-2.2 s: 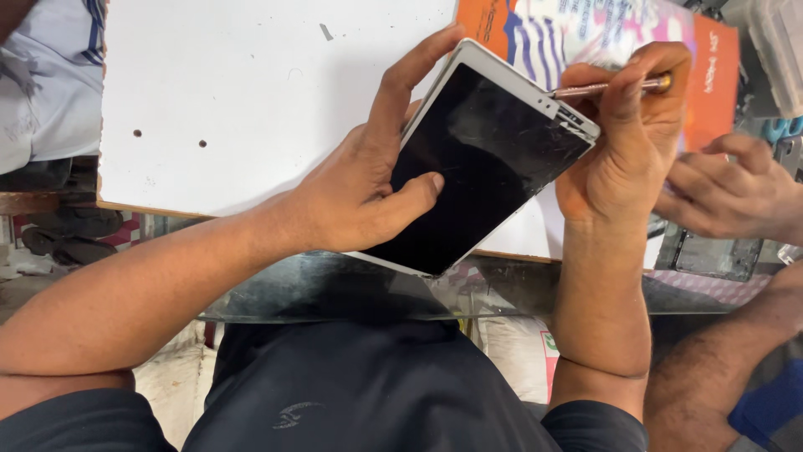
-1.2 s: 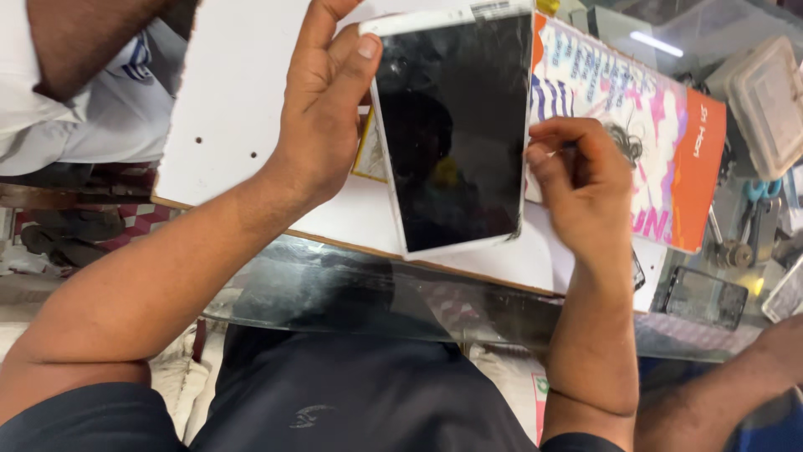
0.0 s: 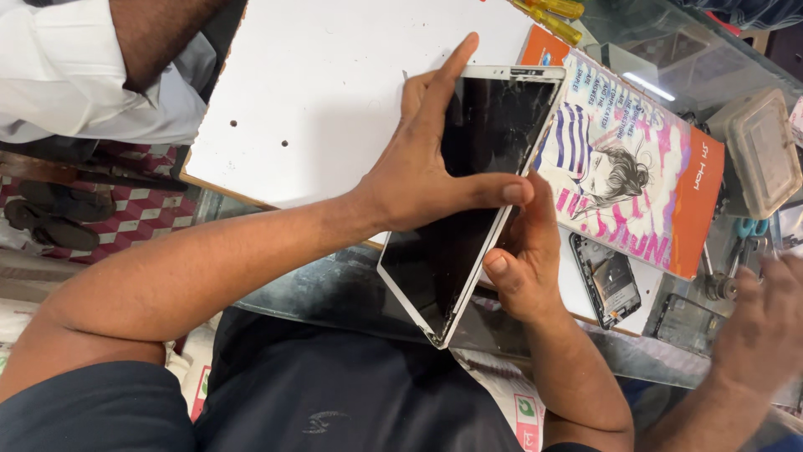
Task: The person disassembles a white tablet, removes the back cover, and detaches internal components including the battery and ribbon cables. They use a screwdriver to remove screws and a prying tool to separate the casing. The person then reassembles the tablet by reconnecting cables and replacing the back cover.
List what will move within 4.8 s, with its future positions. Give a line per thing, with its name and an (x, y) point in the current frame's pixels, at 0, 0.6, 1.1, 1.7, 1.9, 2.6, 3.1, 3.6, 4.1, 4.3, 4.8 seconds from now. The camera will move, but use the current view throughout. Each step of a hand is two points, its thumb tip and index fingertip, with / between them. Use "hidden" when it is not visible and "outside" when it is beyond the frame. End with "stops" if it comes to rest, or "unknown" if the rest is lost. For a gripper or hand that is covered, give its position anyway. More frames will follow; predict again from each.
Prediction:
white tablet: (470, 207) (475, 212) (475, 217) (467, 216) (478, 219) (479, 214) (462, 200) (456, 182) (461, 179) stops
left hand: (512, 201)/(465, 46) (514, 202)/(492, 66) (511, 222)/(499, 77) (499, 223)/(501, 83) (503, 231)/(507, 92) (499, 226)/(498, 88) (491, 182)/(488, 62) (485, 161)/(465, 56) (489, 181)/(447, 52) (490, 184)/(447, 57) (491, 189)/(449, 51)
right hand: (493, 261)/(516, 166) (490, 263)/(533, 162) (491, 270)/(539, 167) (488, 266)/(549, 166) (493, 269)/(552, 164) (502, 259)/(543, 162) (479, 225)/(514, 167) (515, 194)/(555, 163) (472, 290)/(509, 190) stops

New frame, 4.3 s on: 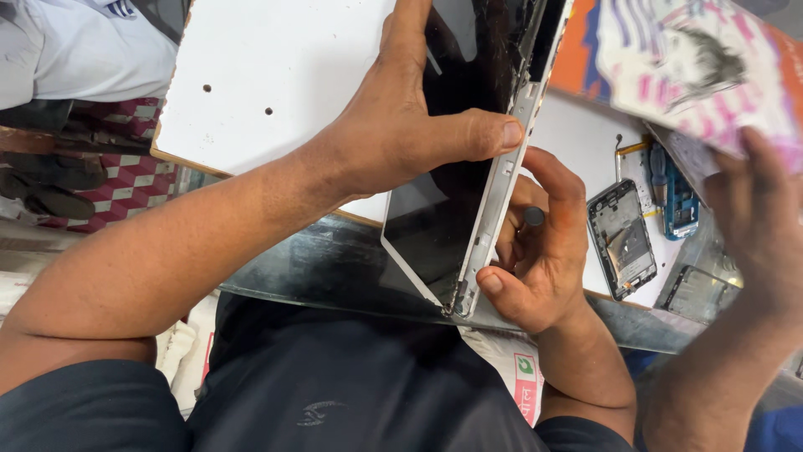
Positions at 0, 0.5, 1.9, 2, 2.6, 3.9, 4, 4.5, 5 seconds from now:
white tablet: (470, 144) (470, 146) (468, 126) (469, 120) (374, 125) (416, 150) (413, 154) (437, 124) (433, 119)
copper-colored precision screwdriver: (528, 221) (527, 223) hidden hidden hidden (522, 208) (548, 191) (567, 168) (583, 148)
small blue circuit board: hidden hidden hidden (435, 169) (472, 176) (570, 61) (570, 61) (577, 60) (563, 106)
left hand: (500, 150)/outside (502, 157)/outside (501, 112)/outside (479, 99)/outside outside/(383, 15) (342, 81)/(449, 51) (332, 68)/(447, 37) (423, 94)/outside (382, 158)/(369, 15)
right hand: (479, 271)/(528, 155) (476, 273)/(527, 152) (437, 283)/(515, 147) (453, 209)/(525, 128) (465, 182)/(472, 153) (458, 193)/(477, 160) (490, 174)/(510, 140) (546, 105)/(557, 69) (558, 128)/(565, 104)

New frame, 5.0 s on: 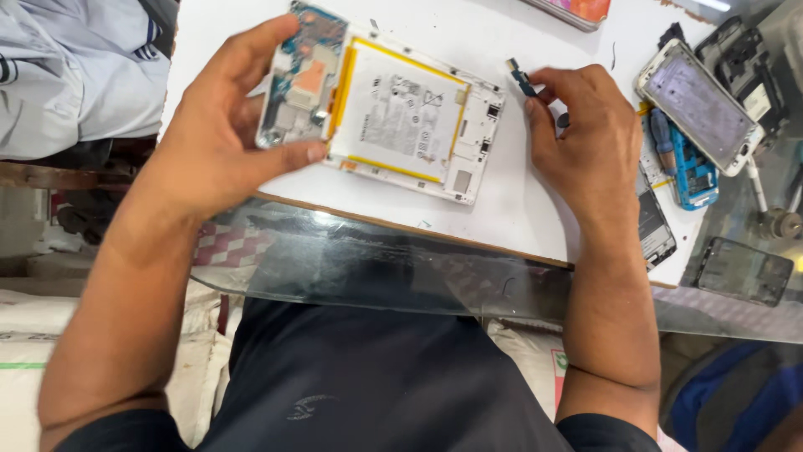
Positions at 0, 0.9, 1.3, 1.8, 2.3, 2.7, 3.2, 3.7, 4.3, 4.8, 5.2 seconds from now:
white tablet: (380, 110) (359, 127) (356, 127) (355, 129) (349, 126) (352, 124) (354, 126) (356, 120) stops
copper-colored precision screwdriver: (562, 121) (527, 157) (520, 156) (545, 147) (534, 153) (529, 159) (537, 153) (542, 150) (568, 168) (558, 153) (527, 159)
small blue circuit board: (522, 79) (446, 132) (438, 139) (433, 148) (460, 143) (467, 145) (475, 142) (485, 146) (467, 174) (464, 162) (458, 180)
left hand: (330, 156)/(301, 17) (371, 219)/(430, 97) (385, 209)/(424, 105) (417, 215)/(435, 143) (425, 231)/(457, 149) (428, 235)/(451, 154) (434, 235)/(452, 166) (441, 214)/(452, 159) (448, 168)/(444, 167) (446, 165)/(451, 155) (447, 190)/(445, 167)
right hand: (534, 103)/(535, 77) (487, 144)/(475, 134) (456, 159)/(468, 111) (490, 129)/(498, 97) (481, 161)/(479, 105) (466, 187)/(479, 114) (479, 161)/(486, 108) (486, 165)/(503, 135) (506, 184)/(509, 166) (500, 156)/(504, 128) (480, 160)/(478, 138)

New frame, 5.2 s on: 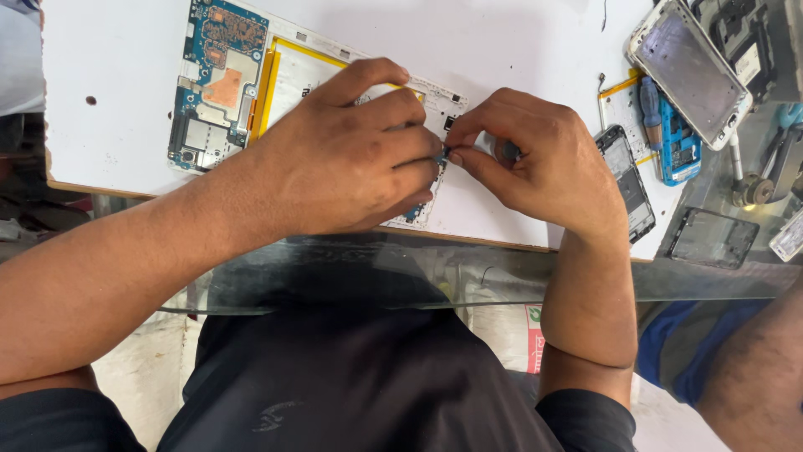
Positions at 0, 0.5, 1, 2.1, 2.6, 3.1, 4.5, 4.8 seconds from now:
white tablet: (314, 110) (317, 110) (318, 110) (329, 108) (329, 108) (331, 106) (327, 108) (323, 110)
copper-colored precision screwdriver: (508, 151) (509, 151) (506, 154) (519, 165) (524, 151) (521, 149) (527, 141) (524, 139)
small blue circuit board: (427, 186) (428, 191) (428, 197) (453, 173) (440, 176) (443, 169) (447, 160) (443, 160)
left hand: (422, 190)/(418, 164) (406, 243)/(414, 175) (404, 240)/(425, 188) (444, 199)/(432, 171) (460, 147)/(439, 131) (420, 209)/(426, 153) (429, 185)/(421, 144) (429, 182)/(430, 142)
right hand: (457, 153)/(453, 130) (460, 152)/(456, 134) (459, 157)/(457, 139) (466, 177)/(464, 162) (475, 162)/(478, 142) (477, 161)/(479, 141) (478, 147)/(489, 125) (476, 147)/(487, 125)

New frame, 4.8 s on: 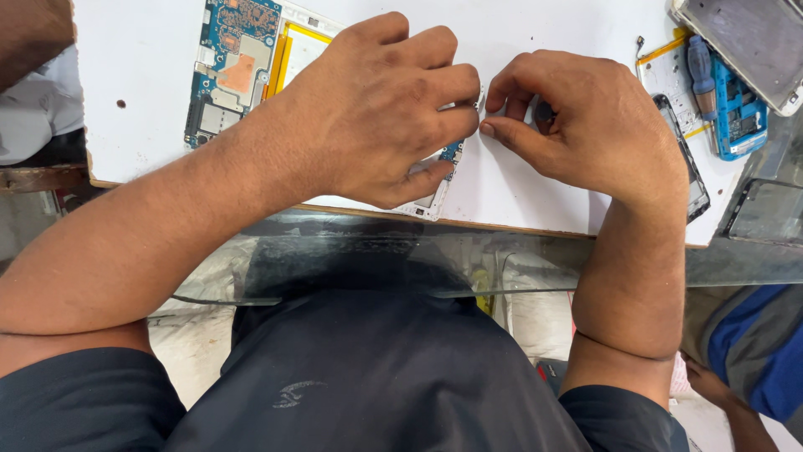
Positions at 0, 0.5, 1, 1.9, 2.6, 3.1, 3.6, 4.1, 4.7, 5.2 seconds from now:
white tablet: (334, 103) (335, 102) (329, 114) (324, 111) (320, 112) (316, 114) (314, 114) (312, 120) stops
copper-colored precision screwdriver: (543, 114) (591, 76) (568, 63) hidden hidden hidden (538, 76) (512, 86) (525, 57) (497, 115)
small blue circuit board: (455, 143) (455, 136) (455, 116) (449, 121) (442, 122) stops
left hand: (442, 167)/(440, 125) (442, 163)/(452, 112) (440, 154)/(437, 96) (427, 111)/(427, 97) (432, 121)/(422, 102) (434, 167)/(427, 89) (426, 165)/(435, 82) (427, 164)/(423, 57) (425, 169)/(417, 48) (424, 171)/(421, 69)
right hand: (492, 127)/(502, 103) (537, 82)/(542, 44) (574, 35)/(569, 14) (455, 154)/(480, 127) (467, 137)/(488, 117) (460, 153)/(478, 124) (530, 66)/(610, 24) (504, 91)/(590, 53) (520, 45)/(613, 38) (497, 117)/(585, 76)

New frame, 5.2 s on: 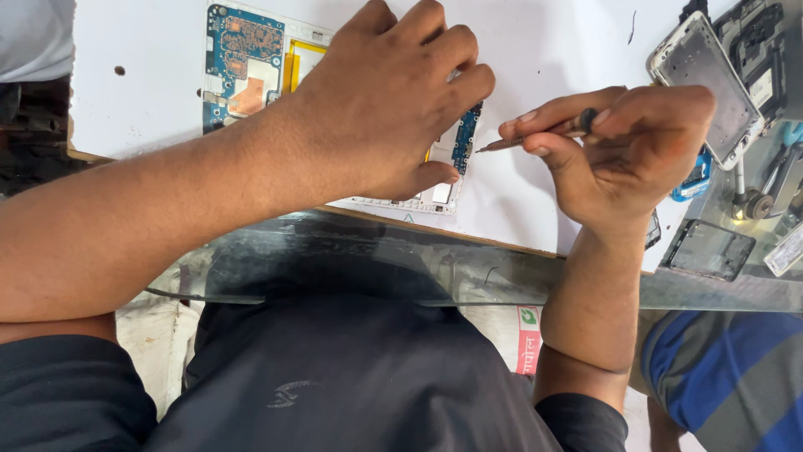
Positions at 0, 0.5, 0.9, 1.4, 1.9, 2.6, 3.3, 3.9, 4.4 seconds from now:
copper-colored precision screwdriver: (537, 134) (548, 97) (544, 98) (541, 95) (531, 90) (533, 94) (539, 95) (537, 89) (538, 98)
small blue circuit board: (467, 133) (467, 133) (467, 133) (467, 133) (467, 133) (467, 133) (458, 148) (466, 134) (464, 135)
left hand: (444, 175)/(466, 80) (449, 173)/(457, 76) (449, 178)/(454, 85) (450, 174)/(458, 83) (448, 173)/(452, 85) (445, 174)/(454, 80) (418, 199)/(439, 142) (387, 233)/(424, 173) (384, 240)/(423, 183)
right hand: (536, 137)/(622, 115) (544, 89)/(624, 89) (542, 93)/(619, 91) (526, 90)/(614, 86) (500, 97)/(598, 78) (520, 99)/(579, 91) (529, 84)/(615, 75) (529, 96)/(609, 87) (516, 97)/(606, 88)

